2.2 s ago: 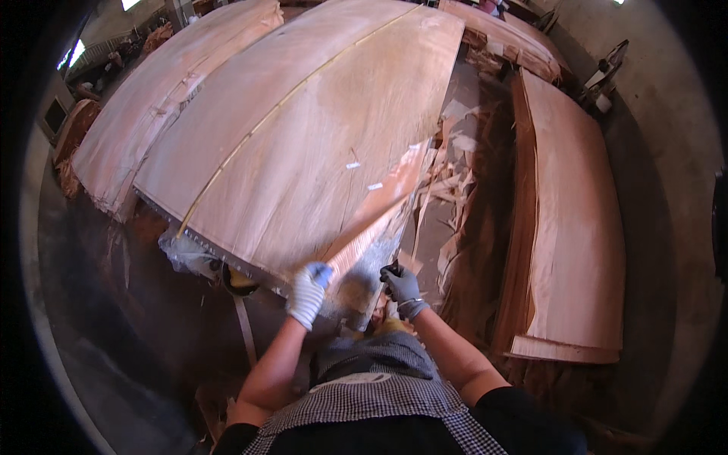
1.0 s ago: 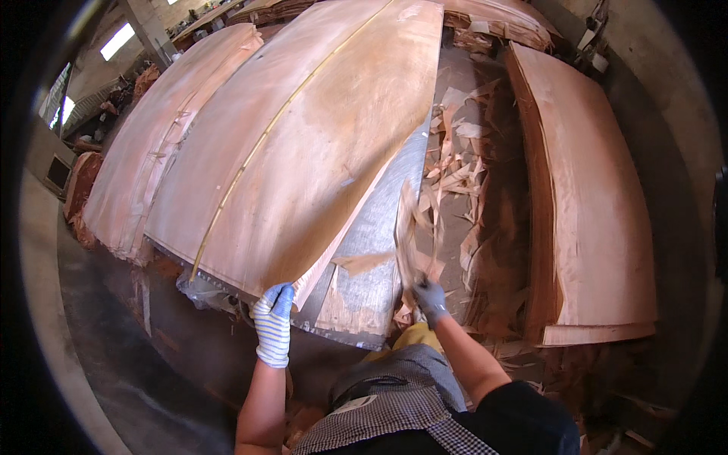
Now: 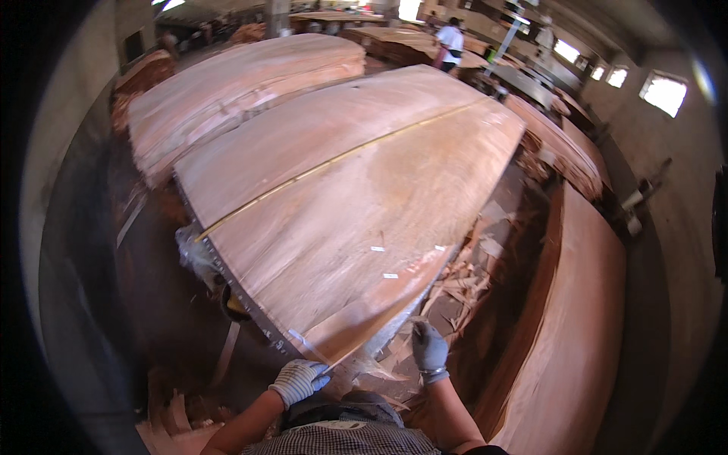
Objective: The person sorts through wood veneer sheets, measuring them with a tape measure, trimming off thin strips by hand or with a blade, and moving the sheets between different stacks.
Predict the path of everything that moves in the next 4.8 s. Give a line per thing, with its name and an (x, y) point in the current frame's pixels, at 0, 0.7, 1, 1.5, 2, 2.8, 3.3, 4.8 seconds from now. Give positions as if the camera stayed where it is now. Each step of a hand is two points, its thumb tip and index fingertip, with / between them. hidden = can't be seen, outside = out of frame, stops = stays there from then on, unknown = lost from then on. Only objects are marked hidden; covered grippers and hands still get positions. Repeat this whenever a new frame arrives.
long bamboo measuring stick: (339, 157) (339, 157) (339, 157) (294, 151) (299, 146) (229, 101) (189, 84) (157, 81)
black-handled knife: (417, 330) (312, 276) (278, 256) (237, 228) (257, 230) (197, 169) (176, 143) (148, 108)
large taped veneer sheet: (381, 210) (270, 66) stops
left hand: (328, 379)/(326, 369) (235, 407)/(233, 404) (219, 421)/(219, 421) (168, 376)/(171, 376) (138, 333)/(140, 336) (124, 250)/(127, 251) (118, 250)/(121, 255) (93, 208)/(94, 211)
right hand: (416, 331)/(418, 325) (338, 312)/(341, 312) (343, 294)/(354, 298) (232, 229)/(237, 220) (253, 230)/(252, 231) (201, 158)/(206, 157) (176, 141)/(175, 144) (147, 109)/(149, 108)

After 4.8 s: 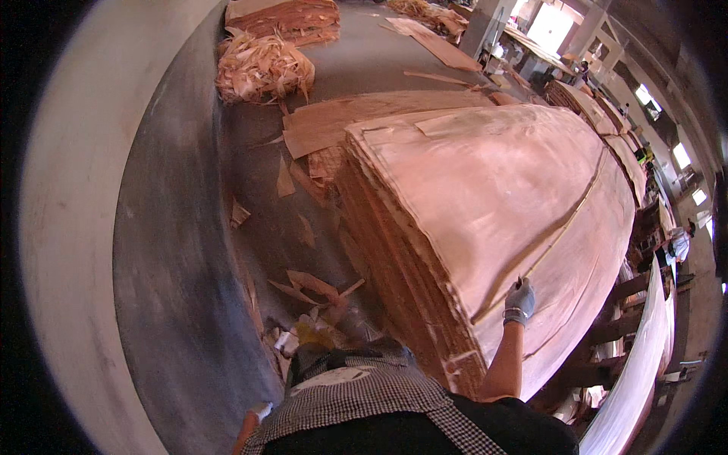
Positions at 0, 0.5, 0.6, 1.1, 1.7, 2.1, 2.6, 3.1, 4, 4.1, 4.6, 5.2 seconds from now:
long bamboo measuring stick: (568, 221) (593, 233) stops
long narrow veneer sheet: (381, 117) (381, 117) (381, 117) (381, 117) (352, 136) (351, 126) (373, 84) (374, 63) (403, 93) (432, 95) (572, 57) (687, 236)
black-handled knife: (520, 283) (424, 186) (409, 159) (317, 111) (314, 168) (307, 138) (332, 85) (310, 65) (153, 321) (144, 396) (340, 444) outside
left hand: (273, 409)/(270, 404) (275, 204)/(276, 205) (277, 201)/(276, 201) (263, 159)/(263, 162) (260, 142)/(257, 141) (263, 135)/(259, 135) (304, 97)/(304, 91) (310, 44)/(315, 44) (381, 68)/(394, 67) (395, 55)/(410, 56) (495, 9)/(516, 19) (678, 227)/(684, 212)
right hand: (515, 283)/(521, 284) (421, 185)/(425, 181) (406, 159)/(408, 154) (315, 111)/(315, 111) (311, 161)/(312, 163) (312, 132)/(312, 135) (336, 81)/(336, 83) (319, 65)/(319, 58) (66, 333)/(55, 327) (94, 400)/(82, 397) outside outside

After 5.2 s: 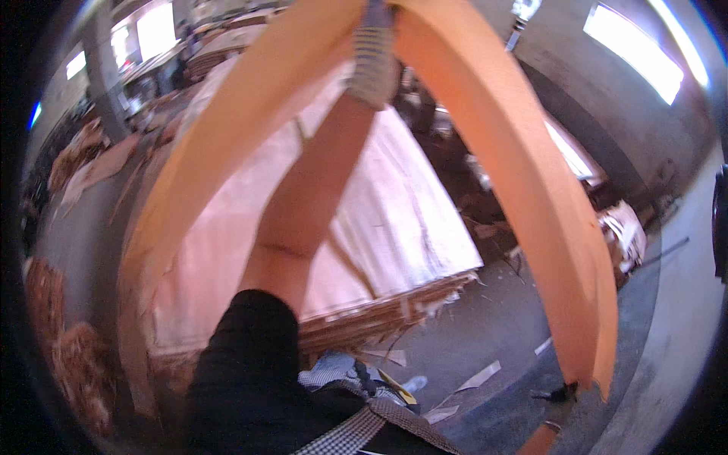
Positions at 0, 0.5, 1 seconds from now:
long narrow veneer sheet: (404, 17) (474, 78) (502, 88)
black-handled knife: (548, 396) (552, 318) (570, 262)
left hand: (394, 28)/(384, 11) (396, 49)/(397, 48) (462, 71)/(448, 70)
right hand: (575, 383)/(572, 384) (565, 303)/(566, 299) (581, 252)/(582, 249)

